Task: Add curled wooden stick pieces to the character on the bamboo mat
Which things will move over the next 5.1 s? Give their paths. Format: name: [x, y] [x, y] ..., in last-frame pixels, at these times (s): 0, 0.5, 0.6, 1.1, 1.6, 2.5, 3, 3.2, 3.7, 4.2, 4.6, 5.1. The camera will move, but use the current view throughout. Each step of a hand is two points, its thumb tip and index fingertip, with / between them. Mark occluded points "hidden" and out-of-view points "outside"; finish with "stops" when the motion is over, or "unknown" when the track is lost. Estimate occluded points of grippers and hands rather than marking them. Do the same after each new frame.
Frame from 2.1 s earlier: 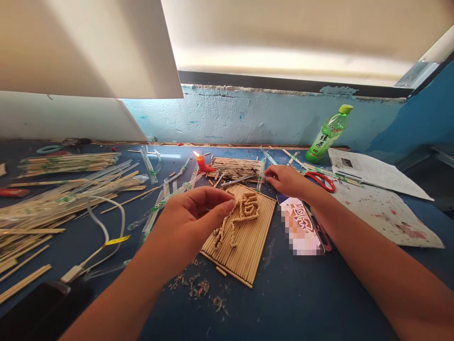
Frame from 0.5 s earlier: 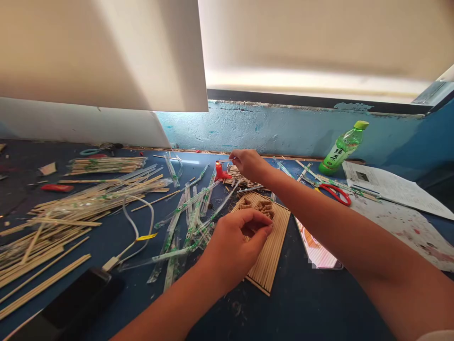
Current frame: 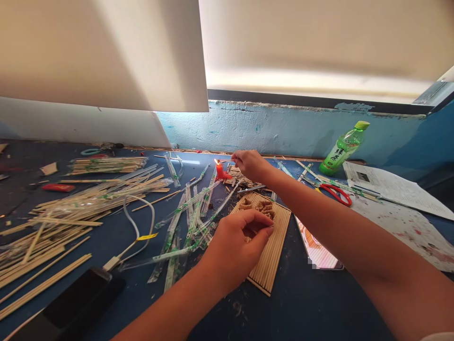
translucent glue stick with burnt tip: [228, 160] [228, 161] [228, 161] [228, 161] [228, 161] [263, 184] [253, 195] [253, 193] [253, 193] [271, 183] [279, 187] [281, 186]
small wooden stick piece: [272, 226] [274, 227] [274, 227] [274, 227] [274, 229] [239, 188] [237, 185] [237, 185] [237, 185] [237, 187] [239, 188] [248, 196]
left hand: [273, 228]/[276, 228] [274, 230]/[278, 229] [274, 230]/[278, 229] [275, 231]/[278, 231] [275, 232]/[278, 232] [242, 190]/[239, 189] [236, 187]/[234, 184] [237, 187]/[234, 184] [238, 187]/[234, 184] [237, 188]/[234, 187] [241, 190]/[238, 193] [252, 197]/[246, 201]
right hand: [235, 161]/[232, 164] [235, 162]/[231, 164] [236, 162]/[231, 164] [236, 161]/[232, 165] [237, 162]/[232, 165] [270, 176]/[267, 182] [267, 197]/[264, 207] [267, 196]/[264, 205] [268, 197]/[263, 204] [273, 186]/[270, 190] [282, 189]/[281, 190] [281, 186]/[280, 185]

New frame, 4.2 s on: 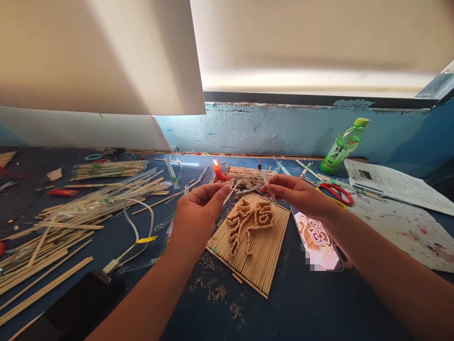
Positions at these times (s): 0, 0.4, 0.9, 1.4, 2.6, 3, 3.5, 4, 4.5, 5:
translucent glue stick with burnt tip: [267, 184] [277, 187] [278, 187] hidden hidden hidden hidden hidden hidden hidden
small wooden stick piece: [231, 189] [234, 189] [242, 198] [255, 210] [255, 210] [251, 240] [249, 243] stops
left hand: [231, 190]/[229, 188] [235, 192]/[233, 195] [247, 199]/[241, 203] [260, 213]/[255, 214] [259, 213]/[256, 216] [249, 237]/[249, 239] [245, 241]/[247, 242] [245, 243]/[248, 245] stops
right hand: [269, 187]/[267, 190] [280, 189]/[280, 191] [278, 186]/[278, 186] [258, 217]/[254, 210] [264, 222]/[256, 221] [266, 249]/[258, 250] [262, 252]/[257, 254] [259, 254]/[257, 257] stops

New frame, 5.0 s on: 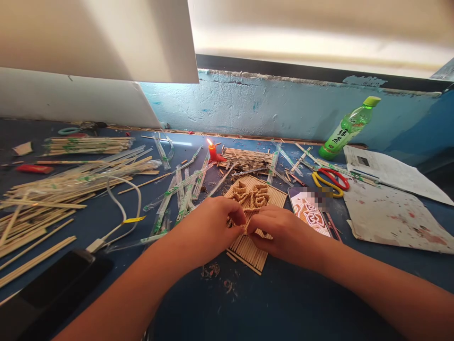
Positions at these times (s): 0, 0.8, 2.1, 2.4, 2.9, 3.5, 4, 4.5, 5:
translucent glue stick with burnt tip: hidden hidden hidden hidden hidden hidden [278, 165] [283, 147] [295, 136]
small wooden stick piece: [231, 257] [231, 257] hidden hidden [264, 206] [249, 192] [245, 187] stops
left hand: [243, 225]/[245, 228] [242, 214]/[245, 218] [248, 209]/[248, 213] [254, 211]/[251, 216] [271, 213]/[274, 212] [259, 198]/[254, 189] [251, 187]/[245, 179] [255, 190]/[247, 182] [255, 190]/[248, 182]
right hand: [255, 234]/[253, 238] [255, 236]/[248, 230] [251, 269]/[245, 272] [256, 275]/[256, 278] [273, 208]/[270, 207] [274, 163]/[271, 162] [277, 172]/[276, 169] [286, 149]/[281, 150] [297, 139]/[291, 142]

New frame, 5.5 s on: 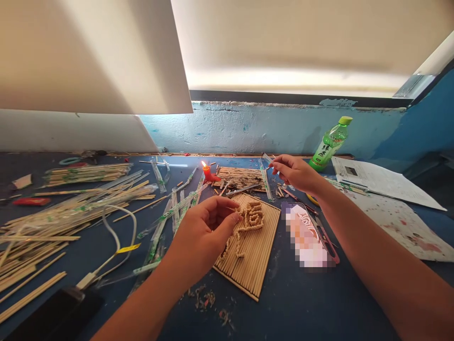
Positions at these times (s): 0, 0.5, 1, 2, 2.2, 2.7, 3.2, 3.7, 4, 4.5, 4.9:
translucent glue stick with burnt tip: [270, 161] [269, 165] [242, 158] [212, 165] [211, 165] [212, 164] [212, 163] [219, 163] [243, 168] [238, 194] [239, 193]
small wooden stick piece: [239, 211] [240, 212] [198, 181] [233, 209] [233, 209] [235, 210] [235, 210] [233, 208] [221, 195] stops
left hand: [245, 215]/[240, 210] [246, 215]/[242, 211] [205, 183]/[203, 185] [234, 210]/[236, 213] [235, 211]/[236, 214] [236, 210]/[235, 214] [236, 211]/[235, 214] [234, 210]/[235, 211] [223, 196]/[222, 198] [220, 192]/[218, 191] [220, 192]/[218, 192]
right hand: [273, 165]/[271, 168] [273, 168]/[273, 169] [247, 164]/[246, 162] [217, 167]/[215, 165] [217, 167]/[215, 165] [218, 166]/[216, 164] [218, 166]/[216, 164] [224, 163]/[224, 167] [247, 172]/[247, 172] [252, 197]/[250, 199] [252, 196]/[249, 197]

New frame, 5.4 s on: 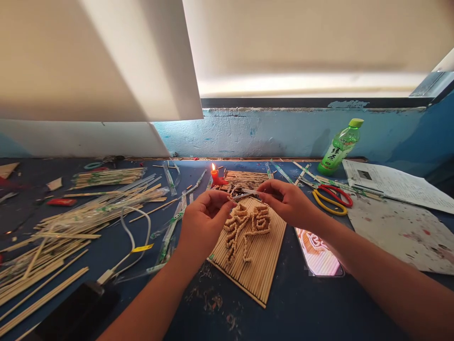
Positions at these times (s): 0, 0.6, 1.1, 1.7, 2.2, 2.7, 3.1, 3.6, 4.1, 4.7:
translucent glue stick with burnt tip: [248, 192] [245, 196] [245, 196] [245, 198] [246, 195] [275, 186] [278, 189] hidden hidden hidden
small wooden stick piece: [233, 202] [228, 197] [230, 200] [233, 202] [233, 202] [234, 203] [237, 206] [242, 211] [243, 213] [237, 204]
left hand: [237, 203]/[231, 199] [231, 198]/[229, 195] [232, 200]/[227, 198] [238, 204]/[229, 202] [235, 204]/[227, 202] [239, 207]/[231, 203] [242, 208]/[235, 205] [246, 211]/[236, 205] [246, 212]/[237, 209] [241, 203]/[237, 210]
right hand: [261, 196]/[258, 196] [258, 201]/[255, 201] [258, 202]/[255, 201] [258, 203]/[254, 202] [259, 200]/[255, 199] [276, 186]/[275, 188] [278, 189]/[278, 191] [255, 213]/[248, 213] [250, 219]/[245, 218] [273, 187]/[269, 184]

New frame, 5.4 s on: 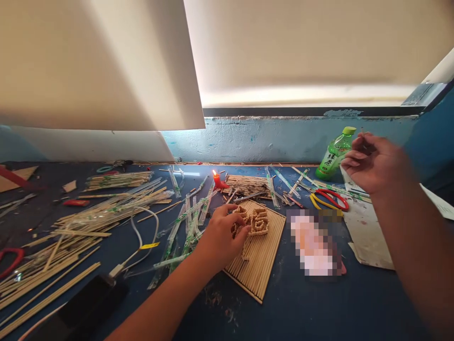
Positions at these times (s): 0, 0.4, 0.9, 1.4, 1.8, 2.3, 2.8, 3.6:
small wooden stick piece: [249, 226] [254, 226] [252, 202] [244, 209] [244, 217] [233, 191] [225, 203] [237, 219]
left hand: [249, 227]/[247, 228] [254, 227]/[253, 232] [243, 190]/[245, 196] [245, 204]/[233, 207] [250, 218]/[240, 224] [233, 191]/[233, 201] [226, 206]/[223, 208] [241, 221]/[237, 226]
right hand: [360, 138]/[369, 136] [337, 144]/[340, 144] [338, 145]/[341, 145] [333, 147]/[333, 148] [327, 150]/[330, 151] [323, 153]/[326, 152] [322, 154]/[324, 154] [320, 155]/[321, 156]

